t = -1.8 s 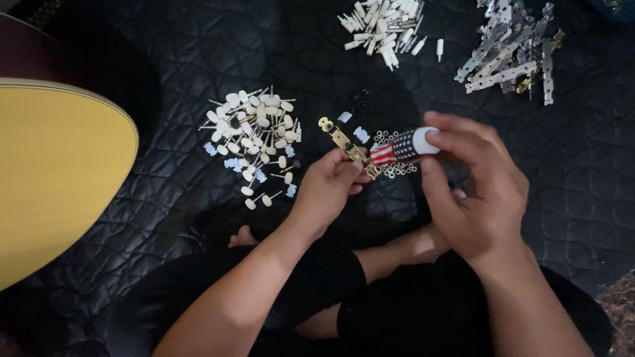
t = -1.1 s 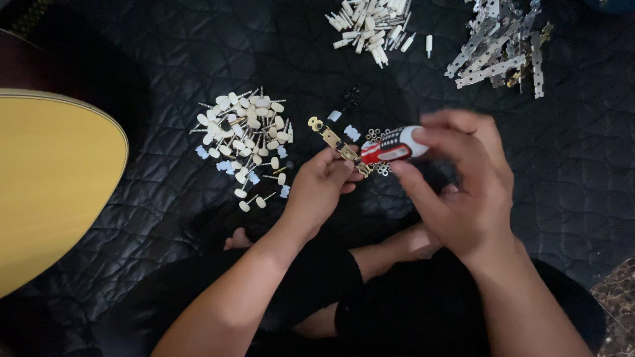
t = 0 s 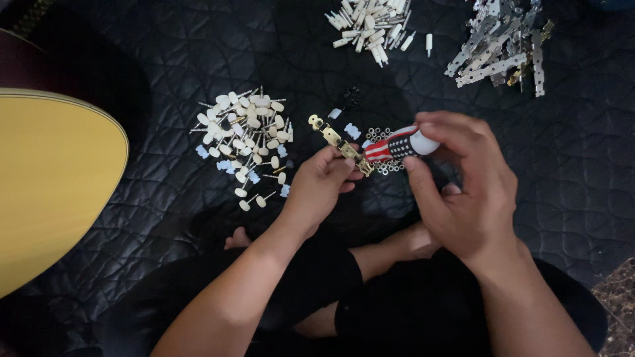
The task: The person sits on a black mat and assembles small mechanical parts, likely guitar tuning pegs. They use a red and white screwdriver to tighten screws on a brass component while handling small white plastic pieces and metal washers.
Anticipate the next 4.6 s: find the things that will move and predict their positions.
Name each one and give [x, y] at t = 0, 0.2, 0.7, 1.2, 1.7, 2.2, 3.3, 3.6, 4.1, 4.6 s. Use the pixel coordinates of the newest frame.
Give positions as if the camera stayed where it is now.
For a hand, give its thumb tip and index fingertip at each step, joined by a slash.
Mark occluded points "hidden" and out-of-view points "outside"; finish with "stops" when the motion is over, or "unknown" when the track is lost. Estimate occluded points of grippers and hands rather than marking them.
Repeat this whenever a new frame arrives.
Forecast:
flag-patterned screwdriver: [399, 146] [400, 146] [412, 144] [425, 130] [407, 104] [408, 100] [462, 135] [424, 199] [419, 186] [424, 139]
brass tuning machine plate: [340, 144] [341, 144] [340, 145] [337, 151] [342, 154] [342, 154] [343, 143] [344, 138] [358, 148] [352, 146]
left hand: [351, 160]/[361, 148] [351, 160]/[361, 148] [348, 160]/[358, 153] [345, 165]/[351, 169] [347, 171]/[348, 167] [349, 170]/[352, 167] [352, 157]/[360, 156] [355, 152]/[365, 142] [367, 162]/[377, 150] [360, 160]/[369, 152]
right hand: [411, 155]/[422, 128] [414, 155]/[425, 129] [427, 154]/[440, 124] [437, 140]/[454, 110] [417, 111]/[434, 89] [421, 107]/[438, 87] [496, 124]/[494, 88] [395, 150]/[380, 129] [382, 153]/[372, 140] [403, 135]/[405, 130]

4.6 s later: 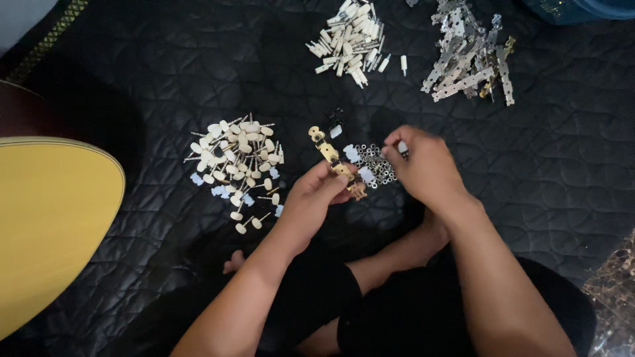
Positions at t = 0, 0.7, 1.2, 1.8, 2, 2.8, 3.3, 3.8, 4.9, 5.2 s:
flag-patterned screwdriver: [405, 152] [408, 147] [385, 166] [383, 165] [383, 163] [366, 179] [370, 175] [376, 165] [397, 169] [398, 152]
white plastic roller post: hidden [377, 143] hidden hidden hidden [334, 168] [330, 168] hidden hidden hidden
left hand: [346, 176]/[354, 168] [347, 180]/[356, 172] [349, 179]/[357, 175] [346, 184]/[349, 190] [343, 184]/[346, 187] [347, 186]/[351, 187] [343, 186]/[349, 185] [345, 184]/[349, 182] [329, 179]/[327, 166] [334, 180]/[333, 155]
right hand: [385, 149]/[387, 144] [388, 147]/[387, 138] [356, 167]/[356, 155] [367, 167]/[366, 163] [371, 164]/[370, 161] [353, 182]/[355, 182] [356, 182]/[358, 176] [351, 177]/[362, 157] [393, 155]/[395, 132] [394, 145]/[415, 128]

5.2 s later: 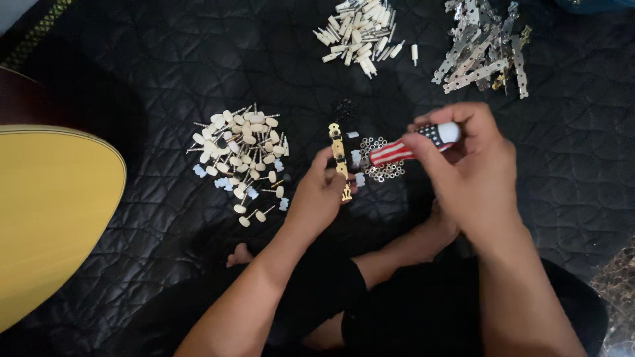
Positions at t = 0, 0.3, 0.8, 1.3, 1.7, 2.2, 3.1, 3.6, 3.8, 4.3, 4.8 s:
flag-patterned screwdriver: [412, 146] [398, 147] [394, 146] [383, 153] [358, 164] [371, 156] [374, 146] [379, 158] [383, 152] [377, 157] [378, 154]
left hand: [341, 174]/[341, 148] [341, 173]/[343, 148] [342, 175]/[347, 150] [345, 172]/[349, 152] [343, 168]/[348, 153] [348, 170]/[354, 157] [350, 171]/[355, 154] [354, 175]/[359, 158] stops
right hand: [407, 139]/[430, 122] [393, 144]/[416, 126] [390, 143]/[412, 126] [370, 164]/[398, 130] [357, 176]/[353, 144] [382, 168]/[369, 135] [386, 157]/[392, 126] [386, 173]/[391, 149] [398, 161]/[397, 138] [392, 164]/[391, 145] [402, 157]/[390, 138]

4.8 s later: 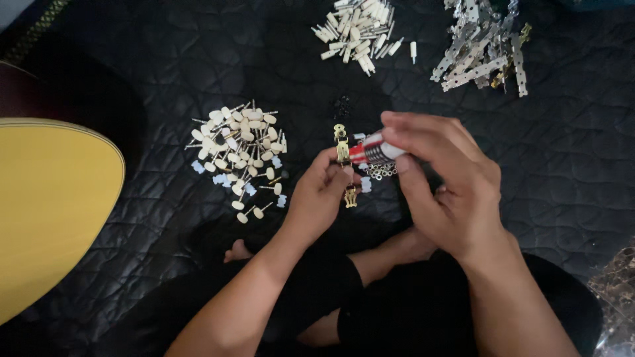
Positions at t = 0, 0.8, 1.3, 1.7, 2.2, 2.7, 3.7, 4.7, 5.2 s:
flag-patterned screwdriver: [375, 150] [392, 242] [402, 284] [398, 269] [374, 227] [381, 236] [386, 210] [381, 220] [378, 209]
brass tuning machine plate: [345, 164] [349, 189] [359, 214] [361, 208] [355, 184] [353, 184] [350, 184] stops
left hand: [349, 169]/[355, 156] [359, 199]/[354, 185] [369, 231]/[364, 207] [367, 222]/[363, 203] [355, 197]/[356, 184] [358, 196]/[356, 182] [357, 200]/[359, 182] [349, 193]/[347, 173] [349, 192]/[347, 171]
right hand: [398, 153]/[387, 134] [399, 256]/[405, 221] [397, 302]/[406, 264] [387, 287]/[383, 255] [371, 238]/[369, 221] [374, 244]/[368, 219] [384, 225]/[384, 195] [389, 215]/[385, 203] [388, 207]/[385, 191]

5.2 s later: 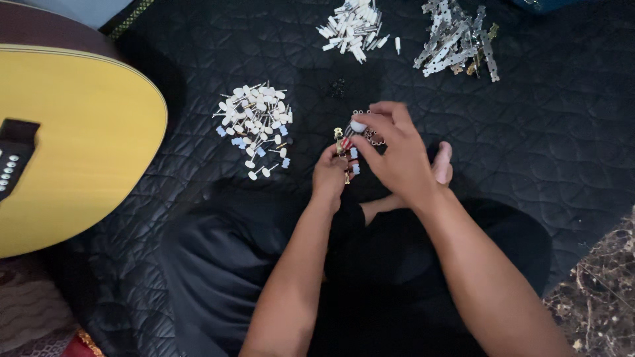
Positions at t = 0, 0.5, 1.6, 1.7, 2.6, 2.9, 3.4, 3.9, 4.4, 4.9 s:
right hand: [359, 134]/[354, 117] [356, 137]/[358, 124] [352, 137]/[352, 127] [355, 135]/[351, 123] [354, 137]/[350, 121] [353, 138]/[348, 123] [349, 138]/[353, 125] [353, 136]/[349, 122] [347, 139]/[349, 122] [354, 137]/[352, 123]

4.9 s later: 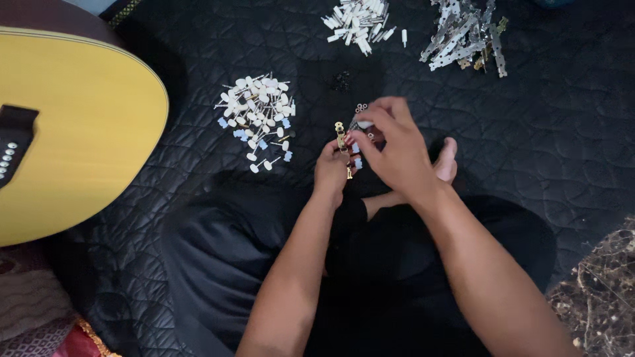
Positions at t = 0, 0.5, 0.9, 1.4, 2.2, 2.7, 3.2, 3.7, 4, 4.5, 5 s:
flag-patterned screwdriver: [356, 130] [360, 130] [361, 128] [365, 123] [362, 126] [367, 119] [387, 84] [395, 82] stops
right hand: [360, 130]/[358, 115] [363, 130]/[358, 109] [367, 128]/[365, 106] [369, 125]/[374, 104] [367, 128]/[367, 108] [373, 120]/[375, 98] [398, 87]/[408, 70] [406, 89]/[416, 73] [403, 89]/[412, 73] [405, 91]/[413, 76] [403, 93]/[407, 74]

